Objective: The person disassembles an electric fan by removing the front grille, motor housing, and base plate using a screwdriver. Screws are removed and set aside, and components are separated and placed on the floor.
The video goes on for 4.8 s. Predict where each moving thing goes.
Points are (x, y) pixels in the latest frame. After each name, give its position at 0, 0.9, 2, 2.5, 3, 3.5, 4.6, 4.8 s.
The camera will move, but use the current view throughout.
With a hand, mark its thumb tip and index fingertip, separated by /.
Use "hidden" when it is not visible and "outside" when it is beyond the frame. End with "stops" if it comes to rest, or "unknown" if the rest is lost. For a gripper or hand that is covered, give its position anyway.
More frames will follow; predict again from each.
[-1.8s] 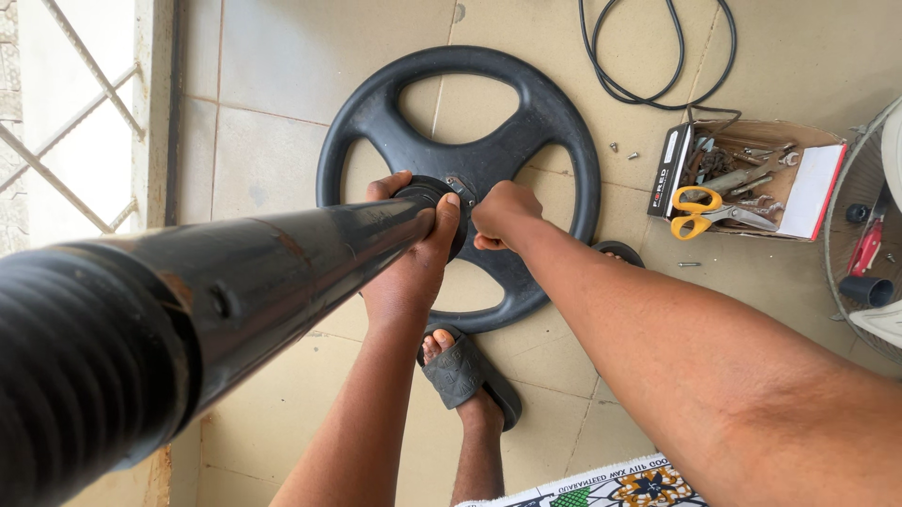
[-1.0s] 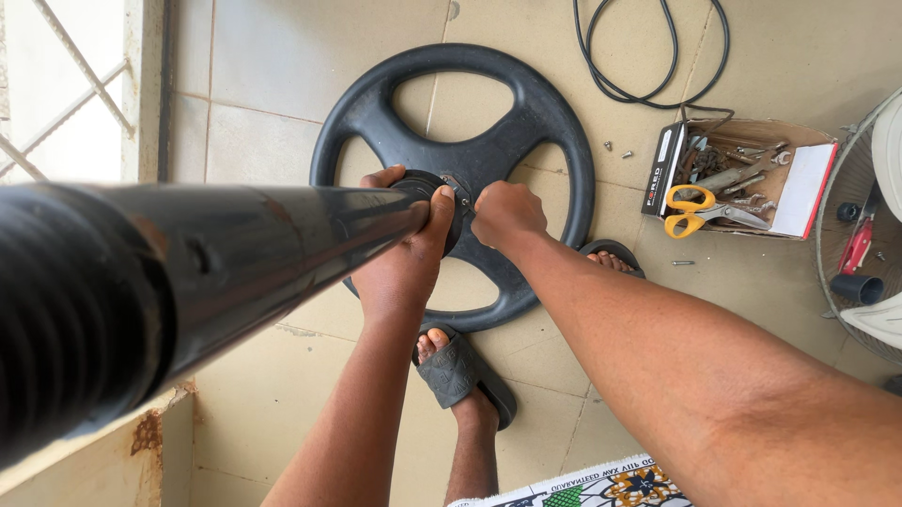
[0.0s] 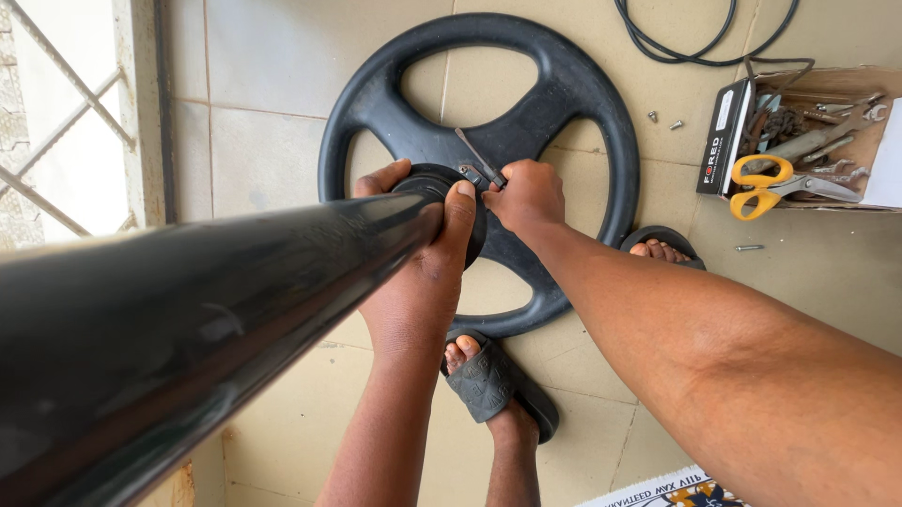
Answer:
black-handled screwdriver: (486, 166) (512, 178) (495, 206) (494, 196) stops
left hand: (470, 191)/(459, 227) (461, 191)/(436, 207) (464, 205)/(455, 249) (466, 210)/(459, 251) (463, 213)/(456, 251) stops
right hand: (488, 197)/(497, 204) (503, 199)/(517, 191) (510, 221)/(517, 225) (511, 186)/(503, 198) (502, 210)/(515, 214) (515, 207)/(517, 210) (497, 209)/(512, 212) (493, 186)/(495, 203)

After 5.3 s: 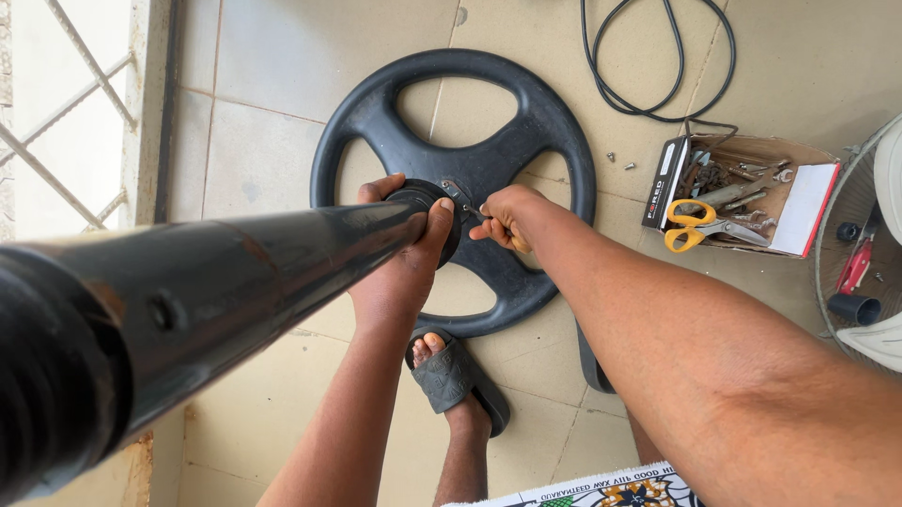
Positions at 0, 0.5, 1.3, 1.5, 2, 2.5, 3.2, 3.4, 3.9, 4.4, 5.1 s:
black-handled screwdriver: (481, 215) (477, 224) (478, 213) (477, 214) (470, 210) (473, 200) (479, 215) (478, 214) (483, 186) (474, 201) (493, 201)
left hand: (452, 206)/(444, 238) (451, 201)/(444, 228) (452, 191)/(445, 225) (455, 191)/(450, 226) (459, 200)/(452, 237) (454, 213)/(410, 202) (454, 211)/(441, 240) (450, 209)/(443, 240) (470, 208)/(459, 236) stops
right hand: (485, 206)/(482, 223) (482, 230)/(483, 238) (486, 232)/(484, 229) (485, 231)/(485, 226) (491, 220)/(486, 234) (495, 229)/(494, 240) (493, 232)/(491, 228) (506, 226)/(497, 228) (471, 211)/(482, 209) (473, 216)/(469, 207) (475, 222)/(482, 219)

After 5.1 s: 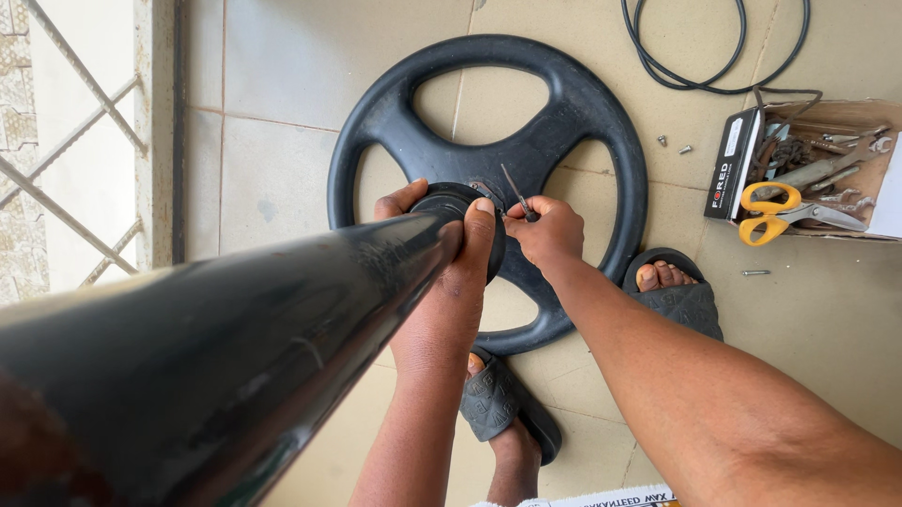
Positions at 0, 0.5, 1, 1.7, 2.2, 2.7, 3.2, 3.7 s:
black-handled screwdriver: (523, 201) (510, 202) (506, 204) (517, 210) (522, 223) (507, 233) (501, 221) (505, 215)
left hand: (488, 206)/(486, 250) (488, 202)/(487, 249) (493, 196)/(483, 237) (482, 199)/(428, 195) (472, 198)/(418, 194) (482, 207)/(462, 233) (478, 215)/(423, 208) (482, 228)/(442, 229)
right hand: (505, 226)/(511, 222) (502, 218)/(507, 221) (500, 221)/(502, 218) (501, 213)/(501, 227) (515, 235)/(523, 218) (502, 241)/(503, 245) (504, 218)/(499, 232) (513, 210)/(515, 211)

